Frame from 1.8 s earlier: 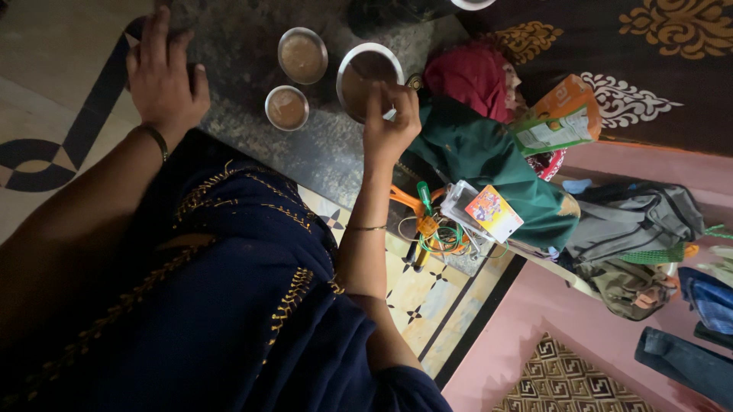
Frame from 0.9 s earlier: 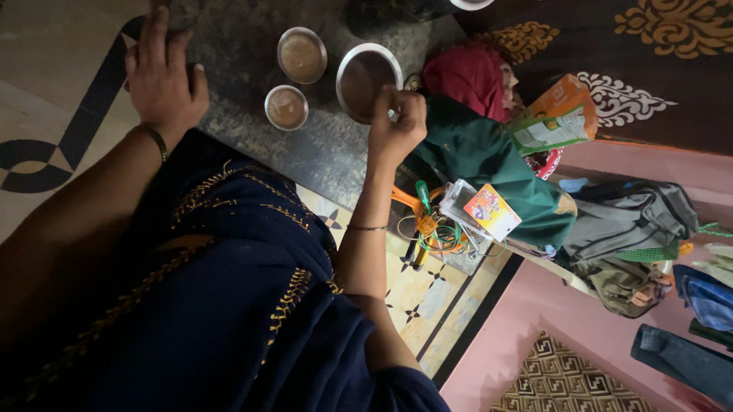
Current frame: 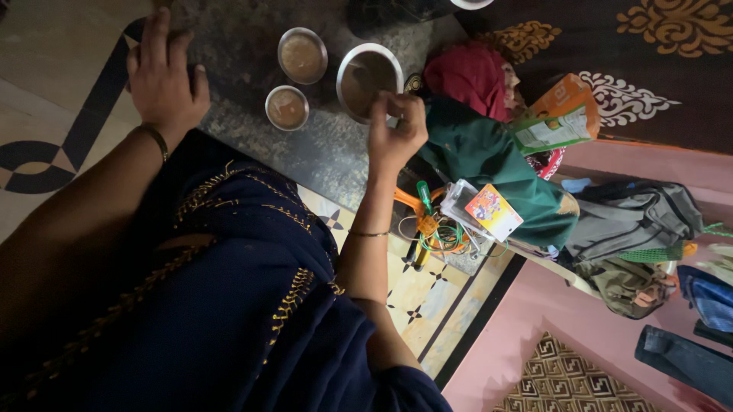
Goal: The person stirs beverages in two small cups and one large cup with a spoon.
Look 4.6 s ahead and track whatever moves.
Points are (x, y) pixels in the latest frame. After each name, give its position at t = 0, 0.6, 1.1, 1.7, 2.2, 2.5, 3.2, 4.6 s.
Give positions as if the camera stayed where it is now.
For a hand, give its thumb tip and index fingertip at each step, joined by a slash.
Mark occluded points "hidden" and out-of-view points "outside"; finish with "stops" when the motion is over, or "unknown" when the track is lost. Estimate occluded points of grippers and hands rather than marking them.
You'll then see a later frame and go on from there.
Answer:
steel spoon: (373, 94) (402, 101) (373, 150) (345, 147) (343, 146) (344, 154) stops
large wide-rimmed steel cup: (369, 82) (369, 82) (369, 82) (369, 82) (369, 82) (369, 82) (371, 82) (397, 90)
right hand: (384, 95)/(390, 100) (426, 123)/(417, 128) (382, 176)/(381, 177) (355, 176)/(356, 176) (358, 177)/(357, 177) (367, 178)/(370, 178) (385, 105)/(390, 98) (398, 117)/(419, 99)

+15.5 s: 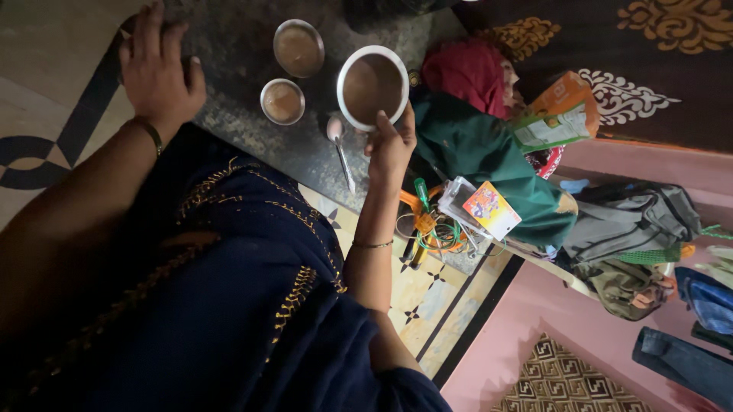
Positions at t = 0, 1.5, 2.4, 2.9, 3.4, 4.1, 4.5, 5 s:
right hand: (381, 114)/(395, 92) (378, 106)/(394, 85) (377, 101)/(388, 86) (390, 97)/(414, 89) (384, 99)/(413, 88) (365, 97)/(413, 85) (398, 113)/(412, 105) (415, 129)/(404, 155)

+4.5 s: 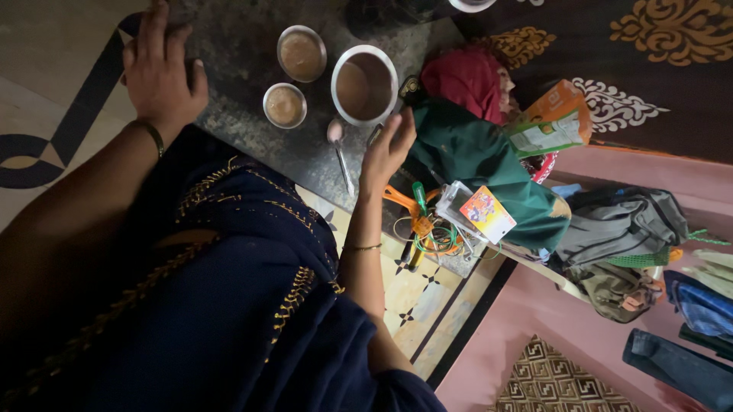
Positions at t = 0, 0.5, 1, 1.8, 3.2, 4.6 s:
right hand: (396, 119)/(410, 111) (413, 135)/(402, 160) (380, 148)/(377, 144) (379, 164)/(361, 175) (381, 170)/(379, 193) (393, 146)/(430, 137)

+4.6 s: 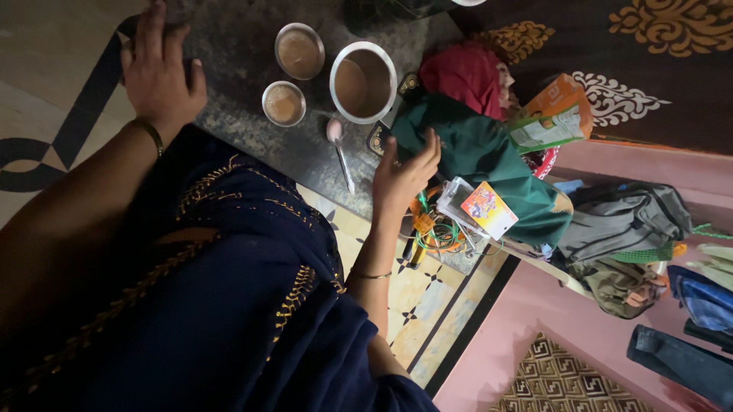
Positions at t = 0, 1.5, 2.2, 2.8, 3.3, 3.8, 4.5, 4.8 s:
right hand: (392, 141)/(430, 131) (266, 127)/(305, 88) (258, 108)/(300, 73) (267, 110)/(301, 83) (267, 109)/(303, 83) (269, 129)/(319, 99) (297, 151)/(305, 149) (295, 153)/(302, 145)

